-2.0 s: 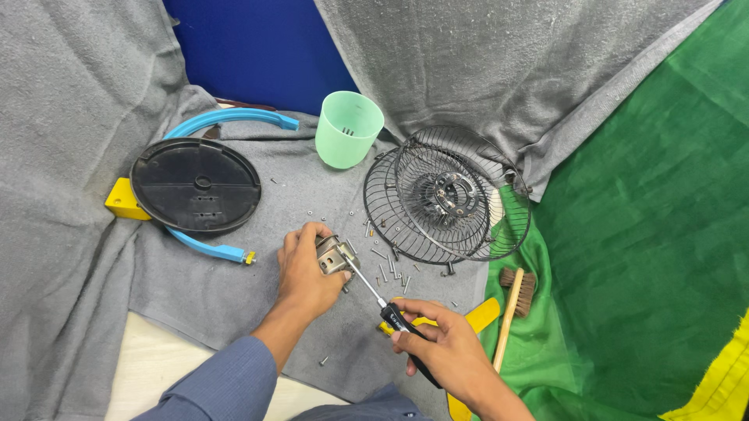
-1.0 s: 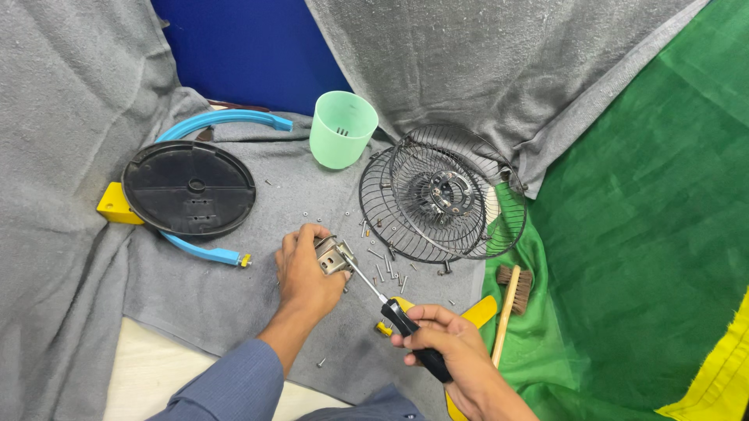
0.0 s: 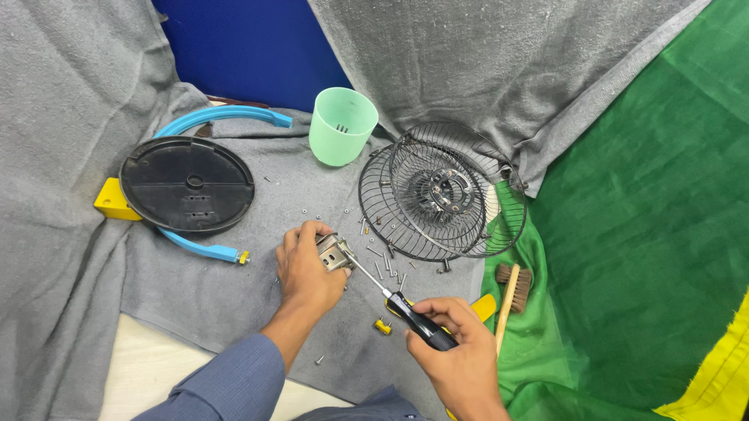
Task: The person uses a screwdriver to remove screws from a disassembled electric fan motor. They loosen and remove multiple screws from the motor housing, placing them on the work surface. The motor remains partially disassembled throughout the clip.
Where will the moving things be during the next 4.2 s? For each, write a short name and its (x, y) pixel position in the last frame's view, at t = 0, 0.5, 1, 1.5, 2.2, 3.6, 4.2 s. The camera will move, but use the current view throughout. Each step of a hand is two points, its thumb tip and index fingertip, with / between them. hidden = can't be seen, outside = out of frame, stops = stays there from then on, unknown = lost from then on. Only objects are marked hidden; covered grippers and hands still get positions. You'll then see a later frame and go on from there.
right hand: (407, 332)/(416, 307) (421, 332)/(407, 322) (411, 317)/(409, 322) (410, 338)/(418, 322) (408, 333)/(416, 324) (413, 336)/(425, 319) (422, 306)/(410, 339)

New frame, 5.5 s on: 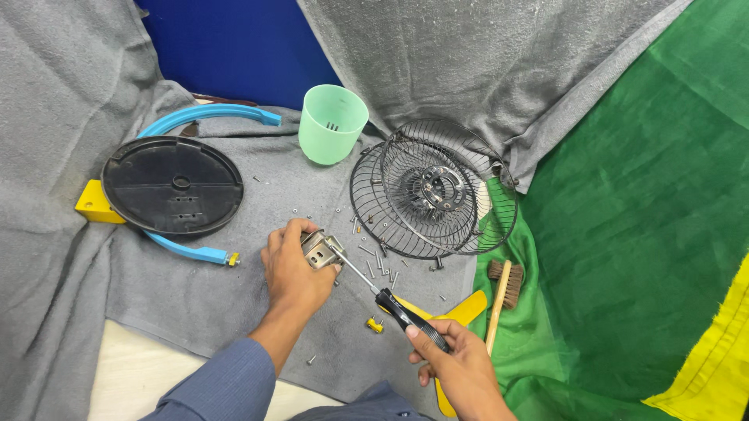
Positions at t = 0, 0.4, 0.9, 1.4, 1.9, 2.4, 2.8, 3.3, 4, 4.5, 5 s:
right hand: (411, 330)/(418, 333) (439, 300)/(414, 352) (404, 333)/(417, 321) (410, 326)/(425, 319) (418, 328)/(411, 342) (397, 353)/(412, 331) (414, 338)/(409, 339) (402, 343)/(417, 329) (399, 343)/(418, 328) (420, 313)/(419, 340) (418, 321)/(409, 346)

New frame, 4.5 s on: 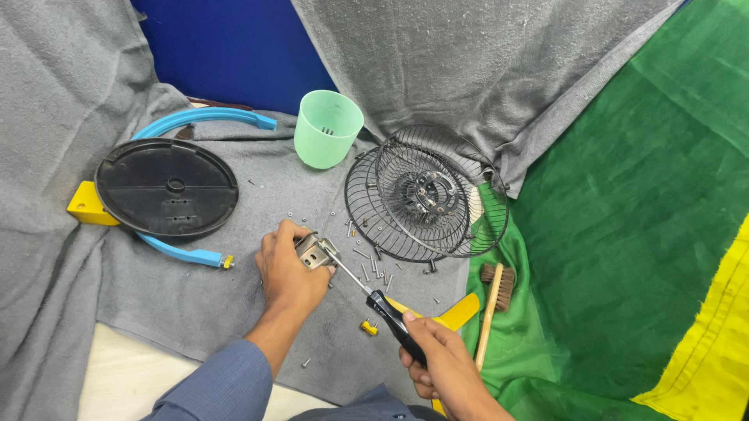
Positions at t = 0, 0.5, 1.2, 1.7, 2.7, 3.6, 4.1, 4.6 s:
right hand: (412, 316)/(410, 342) (409, 324)/(401, 349) (410, 323)/(393, 348) (396, 340)/(402, 328) (414, 312)/(395, 343) (410, 317)/(396, 337) (377, 345)/(386, 330) (403, 311)/(399, 334)

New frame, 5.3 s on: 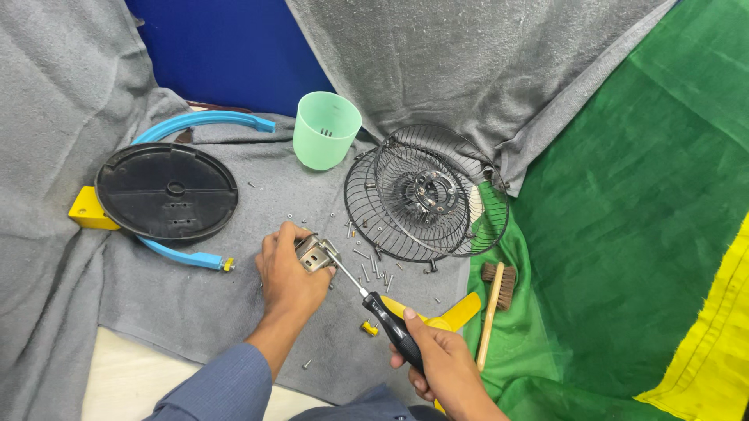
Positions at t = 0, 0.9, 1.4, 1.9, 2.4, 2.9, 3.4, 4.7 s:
right hand: (411, 314)/(398, 353) (389, 355)/(409, 325) (406, 328)/(395, 347) (388, 348)/(393, 334) (397, 335)/(392, 334) (389, 344)/(400, 328) (390, 342)/(400, 329) (387, 354)/(399, 328)

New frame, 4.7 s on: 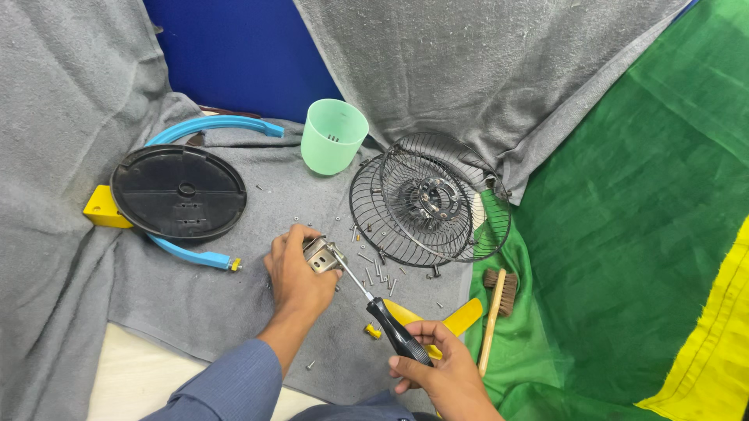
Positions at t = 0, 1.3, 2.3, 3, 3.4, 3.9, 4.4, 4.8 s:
right hand: (394, 358)/(405, 333) (396, 349)/(412, 330) (400, 345)/(397, 342) (414, 331)/(404, 345) (399, 349)/(414, 332) (426, 314)/(400, 352) (407, 334)/(404, 344) (407, 330)/(402, 341)

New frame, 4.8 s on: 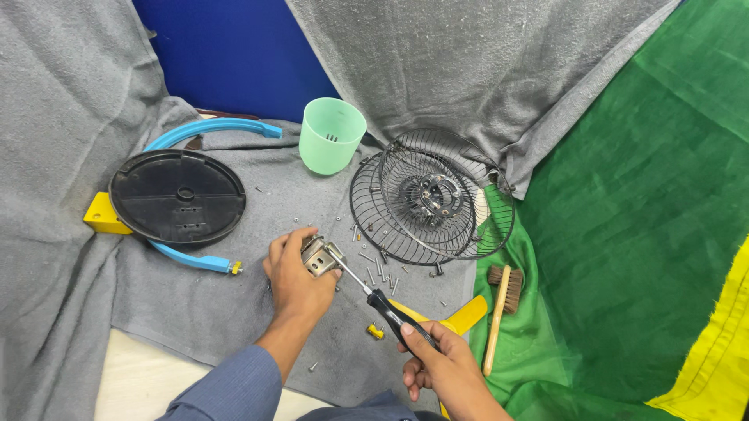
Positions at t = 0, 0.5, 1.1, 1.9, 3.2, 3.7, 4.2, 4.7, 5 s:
black-handled screwdriver: (382, 304) (385, 303) (385, 304) (386, 302) (387, 302) (393, 293) stops
right hand: (408, 329)/(404, 340) (416, 328)/(408, 335) (417, 325)/(405, 335) (416, 327)/(407, 335) (417, 327)/(406, 333) (433, 311)/(427, 315) (436, 304)/(413, 329) (428, 300)/(424, 322) (413, 315)/(423, 316)

